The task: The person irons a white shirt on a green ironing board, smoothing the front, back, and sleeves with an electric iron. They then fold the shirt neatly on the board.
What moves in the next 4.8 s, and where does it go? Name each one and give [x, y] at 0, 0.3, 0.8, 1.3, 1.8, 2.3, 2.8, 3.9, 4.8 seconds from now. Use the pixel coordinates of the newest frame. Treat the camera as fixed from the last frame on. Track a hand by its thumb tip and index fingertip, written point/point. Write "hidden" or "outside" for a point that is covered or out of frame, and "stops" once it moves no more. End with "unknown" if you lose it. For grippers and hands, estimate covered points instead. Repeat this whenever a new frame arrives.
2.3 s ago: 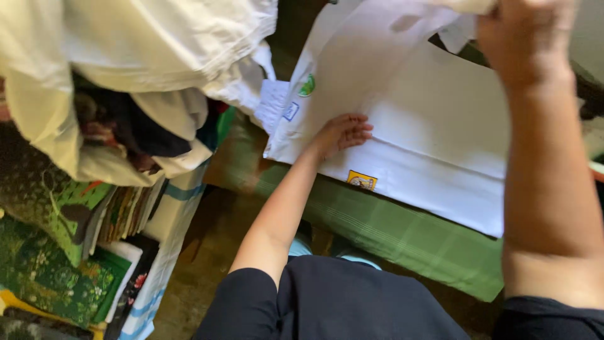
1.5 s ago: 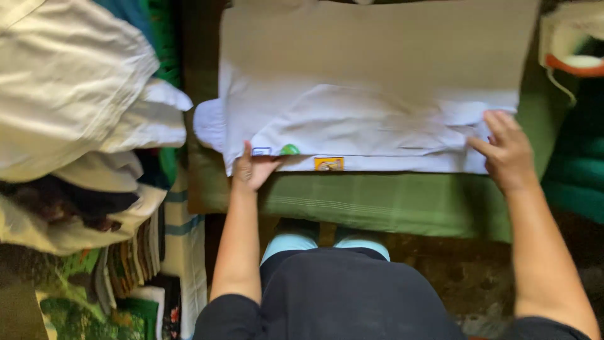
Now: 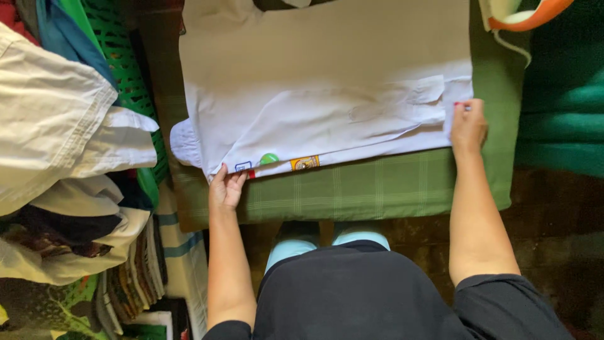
white long-sleeved shirt: [326, 83] [338, 92] [324, 96] [324, 93] [327, 101] [320, 99] [319, 98] [320, 93] [320, 93]
white and orange electric iron: [524, 9] [524, 9] [524, 9] [524, 9] [514, 33] [319, 151] [278, 165] [309, 153] [386, 162]
left hand: [225, 164]/[227, 162] [227, 171]/[230, 169] [225, 168]/[225, 173] [224, 173]/[224, 170] [225, 185]/[222, 180] [225, 178]/[212, 177] [225, 175]/[216, 173] [265, 172]/[260, 151] [293, 160]/[278, 142]
right hand: [459, 107]/[464, 104] [507, 83]/[534, 73] [419, 126]/[427, 123] [465, 97]/[497, 85] [519, 34]/[512, 22] [323, 159]/[324, 139] [282, 175]/[278, 159] [311, 162]/[311, 146] [387, 174]/[388, 160]

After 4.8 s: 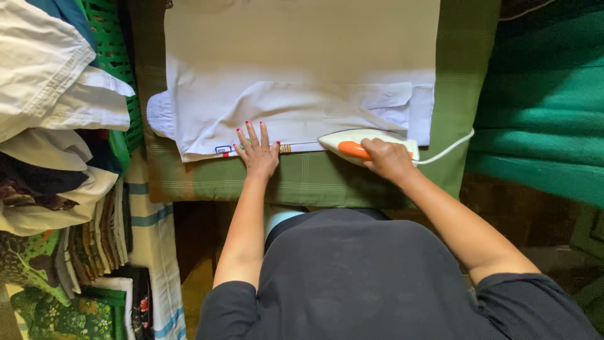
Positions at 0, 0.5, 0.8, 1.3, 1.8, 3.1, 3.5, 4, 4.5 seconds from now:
white long-sleeved shirt: [302, 74] [302, 74] [302, 74] [302, 74] [302, 74] [302, 74] [302, 74] [312, 67] [314, 58]
white and orange electric iron: [366, 149] [435, 156] [436, 158] [428, 115] [461, 127] [476, 69] [473, 53] [486, 39] [486, 39]
left hand: [276, 143]/[262, 123] [288, 141]/[280, 119] [339, 140]/[338, 118] [339, 144]/[339, 121] [340, 145]/[339, 122] [331, 136]/[331, 121] [237, 30]/[233, 9] outside outside
right hand: [367, 161]/[369, 148] [432, 166]/[437, 152] [429, 162]/[443, 156] [430, 119]/[442, 116] [466, 126]/[476, 122] [480, 59]/[502, 49] [476, 22]/[490, 8] outside [439, 9]/[440, 1]

